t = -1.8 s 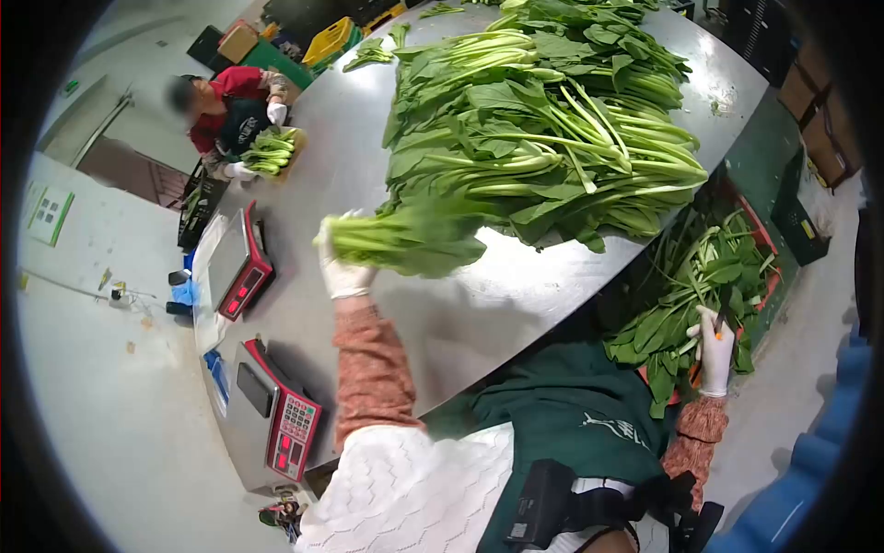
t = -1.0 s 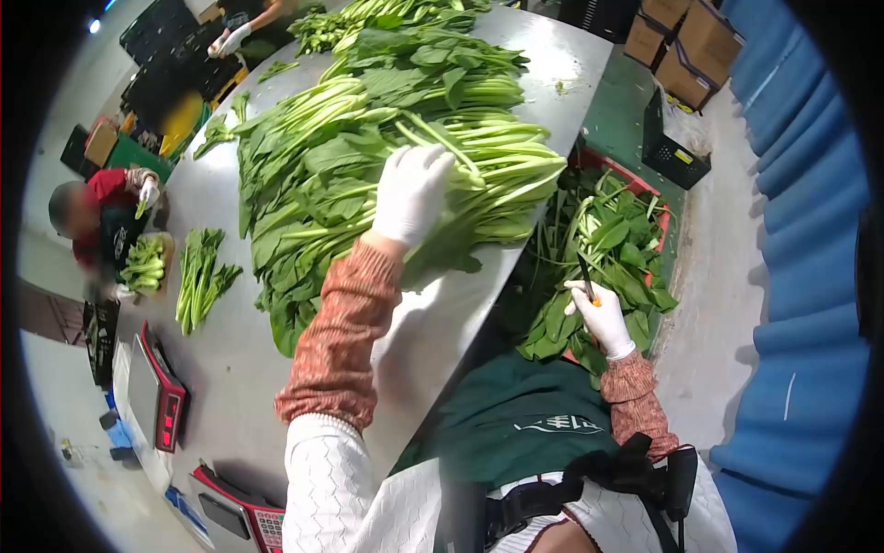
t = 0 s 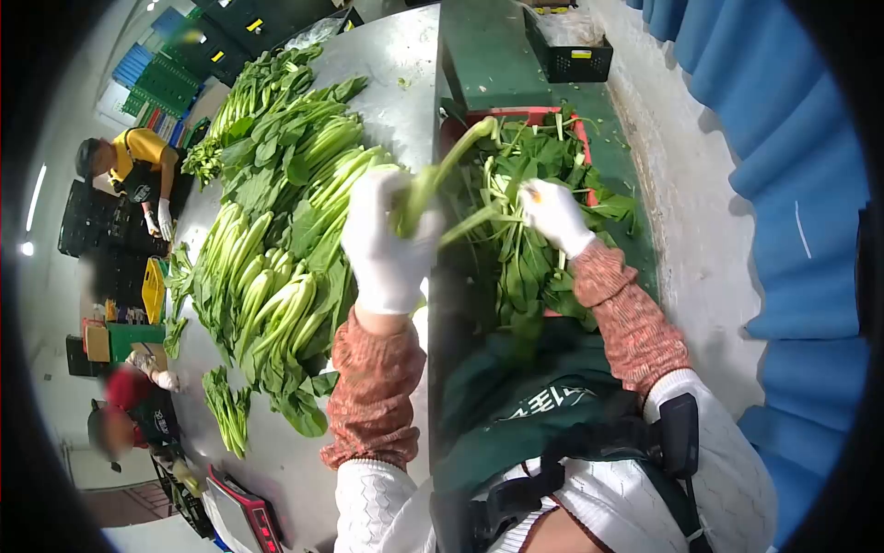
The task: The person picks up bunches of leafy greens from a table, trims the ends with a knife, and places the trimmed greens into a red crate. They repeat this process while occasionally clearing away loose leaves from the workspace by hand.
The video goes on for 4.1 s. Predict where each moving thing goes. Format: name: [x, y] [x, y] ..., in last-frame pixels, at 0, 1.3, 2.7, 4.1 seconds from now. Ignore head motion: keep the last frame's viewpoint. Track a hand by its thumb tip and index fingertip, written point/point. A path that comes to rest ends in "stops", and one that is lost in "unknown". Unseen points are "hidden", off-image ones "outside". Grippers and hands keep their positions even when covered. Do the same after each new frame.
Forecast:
orange-handled knife: [532, 195] [438, 220] [462, 190] [288, 280]
long-stemmed leafy greens: [421, 200] [348, 288] [347, 236] [273, 410]
left hand: [421, 198]/[411, 178] [249, 301]/[262, 287] [403, 211]/[392, 186] [269, 396]/[256, 390]
right hand: [523, 191]/[525, 191] [420, 236]/[416, 236] [465, 199]/[450, 170] [287, 307]/[294, 300]

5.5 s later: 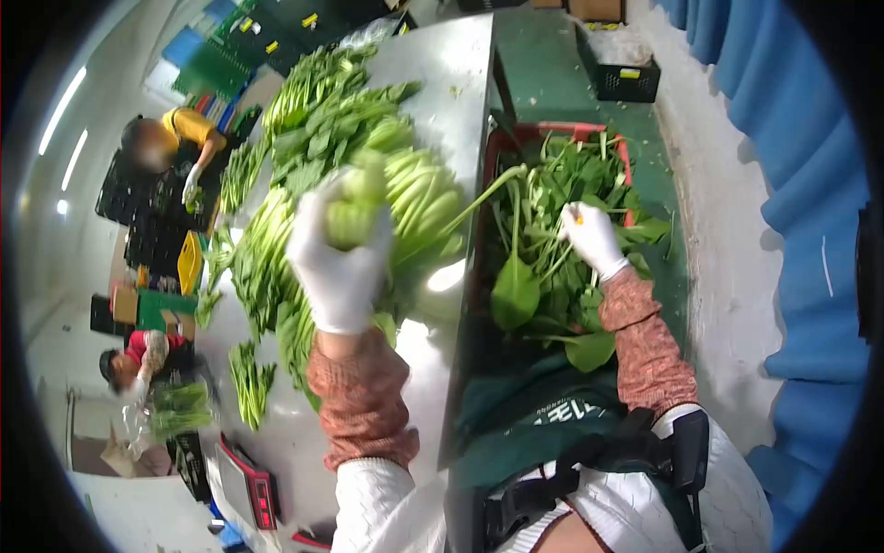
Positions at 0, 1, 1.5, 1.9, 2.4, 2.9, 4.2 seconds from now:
orange-handled knife: [576, 213] [533, 229] [450, 307] [455, 280] [514, 251] [542, 188] [468, 214]
long-stemmed leafy greens: [352, 228] [291, 397] [253, 379] stops
broad-leafed bok choy: hidden [380, 279] [376, 287] [363, 274] [421, 275] [455, 235] [246, 411]
left hand: [373, 208]/[352, 179] [249, 438]/[254, 428] [282, 387]/[282, 381] [423, 317]/[409, 273] [475, 255]/[465, 227] [529, 221]/[507, 180] [228, 381]/[223, 393]
right hand: [564, 212]/[564, 213] [525, 240]/[526, 242] [437, 321]/[441, 299] [434, 299]/[437, 300] [510, 249]/[502, 216] [516, 206]/[518, 191] [450, 223]/[451, 210]

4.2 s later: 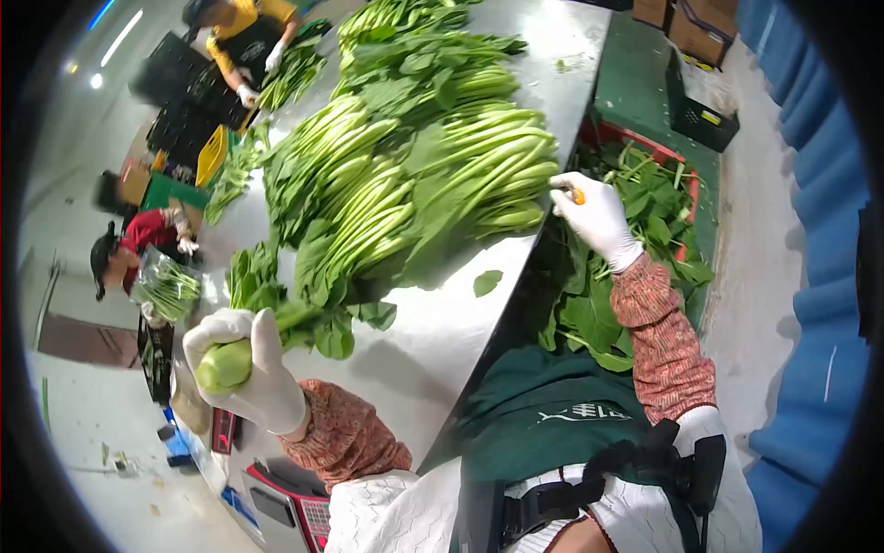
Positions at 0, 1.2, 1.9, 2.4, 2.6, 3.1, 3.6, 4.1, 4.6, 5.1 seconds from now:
orange-handled knife: [573, 194] [530, 190] [601, 217] [648, 232] [623, 239] [604, 238] [578, 255] [492, 274] [593, 257] [695, 229]
broad-leafed bok choy: [256, 346] [381, 273] [468, 264] [373, 282] [335, 336] [255, 298] [263, 304] stops
slender bok choy: hidden [424, 209] [534, 200] [357, 253] [307, 319] [245, 295] [255, 302] stops
thick-stemmed bok choy: hidden hidden hidden hidden [339, 275] [339, 275] [357, 271] [397, 295] [509, 249] [592, 206]
left hand: [252, 309]/[240, 325] [469, 244]/[467, 218] [552, 222]/[569, 183] [235, 263]/[235, 232] [236, 338]/[237, 322] [222, 335]/[237, 335] [382, 256]/[374, 223] [405, 295]/[387, 266] [537, 259]/[533, 211] [640, 216]/[635, 163]
right hand: [553, 195]/[555, 182] [509, 226]/[518, 215] [605, 220]/[607, 201] [632, 224]/[624, 227] [609, 235]/[602, 239] [585, 237]/[580, 239] [561, 260]/[556, 252] [494, 283]/[478, 258] [583, 260]/[582, 244] [673, 219]/[663, 211]

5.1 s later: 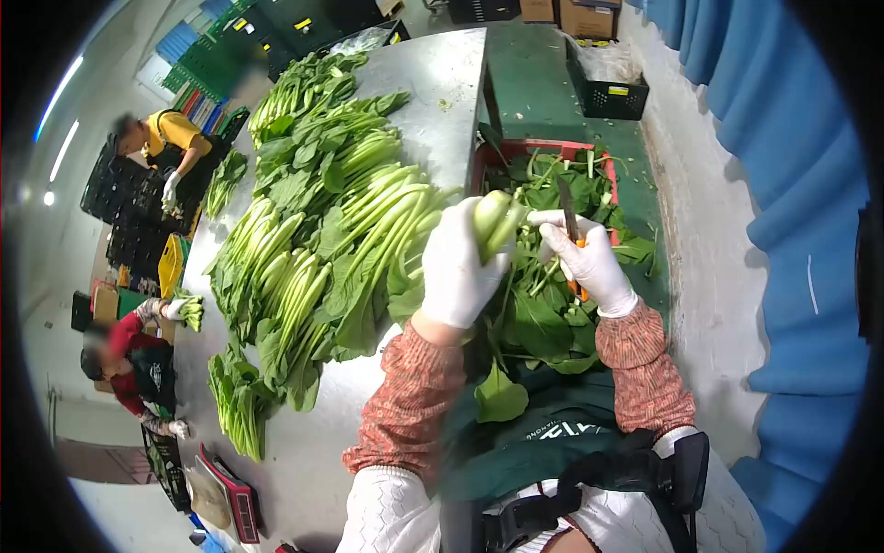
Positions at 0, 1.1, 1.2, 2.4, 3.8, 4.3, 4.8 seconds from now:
orange-handled knife: [572, 227] [561, 298] [558, 299] [547, 266] [543, 288] [527, 297] [582, 344]
thick-stemmed bok choy: [456, 249] [224, 403] [217, 406] [232, 411] [187, 373] stops
loose green leaf: [499, 394] [499, 394] [499, 394] [499, 394] [499, 394] [524, 355] hidden
left hand: [506, 239]/[478, 195] [205, 458]/[202, 450] [199, 459]/[195, 450] [185, 452]/[186, 449] [240, 415]/[242, 414] [261, 419]/[259, 416] [268, 414]/[264, 416]
right hand: [542, 228]/[534, 223] [542, 257]/[539, 251] [538, 260]/[535, 256] [531, 272]/[528, 274] [524, 296]/[533, 282] [521, 304]/[529, 299] [529, 369]/[538, 342]

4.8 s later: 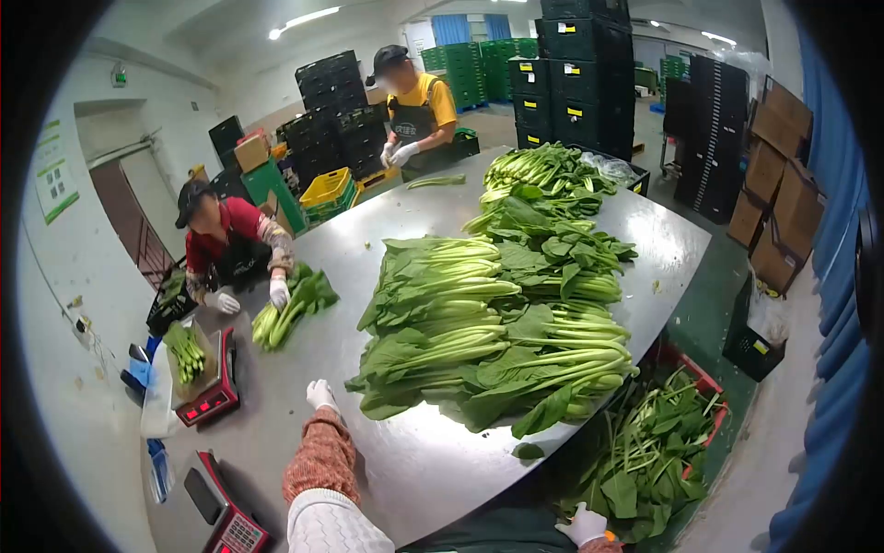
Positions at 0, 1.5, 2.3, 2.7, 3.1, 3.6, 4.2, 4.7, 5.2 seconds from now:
orange-handled knife: [609, 535] [605, 513] [640, 513] [650, 397] [637, 340] [627, 400] [624, 335] hidden hidden
large bundle of leafy greens: [552, 366] [552, 366] [552, 366] [552, 366] [571, 355] [558, 377] [544, 373] [540, 376] [534, 379]
left hand: [323, 380]/[316, 376] [328, 373]/[312, 367] [443, 365]/[447, 328] [558, 411]/[576, 359] [557, 410]/[574, 352] [539, 425]/[552, 381] [538, 412]/[555, 381] [536, 417]/[552, 382] [534, 408]/[551, 388]
right hand: [557, 527]/[581, 512] [599, 517]/[606, 507] [630, 509]/[631, 503] [645, 385]/[637, 383] [628, 331]/[614, 336] [616, 389]/[606, 393] [612, 338]/[599, 340] [608, 345]/[603, 346] [599, 351]/[592, 354]

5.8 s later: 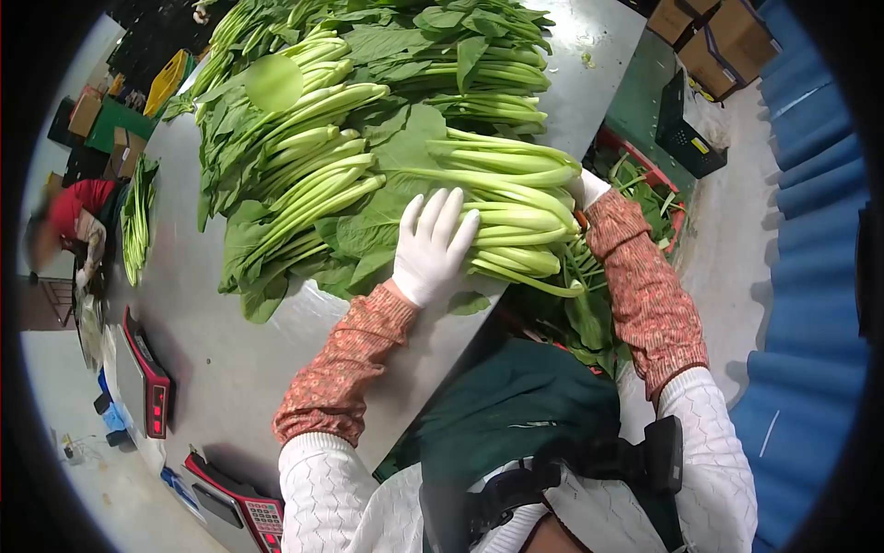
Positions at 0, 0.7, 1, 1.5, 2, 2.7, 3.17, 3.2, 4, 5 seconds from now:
orange-handled knife: hidden hidden hidden [570, 221] [502, 333] [657, 361] [677, 303] [675, 299] [702, 311] [597, 241]
large bundle of leafy greens: [463, 207] [595, 167] [595, 204] [336, 272] [334, 249] [337, 257] stops
bok choy with splayed stalks: hidden hidden hidden [502, 360] [480, 352] [625, 369] [675, 365] [676, 364] [667, 350] [547, 307]
left hand: [468, 250]/[472, 210] [621, 253]/[635, 216] [636, 249]/[738, 252] [377, 322]/[325, 276] [404, 288]/[352, 238] [560, 323]/[550, 263] [669, 306]/[672, 280] [670, 309]/[675, 283] [656, 351]/[657, 297] [550, 290]/[547, 275]
right hand: [528, 163]/[513, 160] [739, 153]/[722, 128] [768, 167]/[735, 130] [525, 149]/[516, 148] [488, 340]/[493, 325] [618, 391]/[607, 367] [681, 306]/[697, 276] [679, 303]/[693, 272] [676, 336]/[669, 321] [578, 238]/[577, 244]

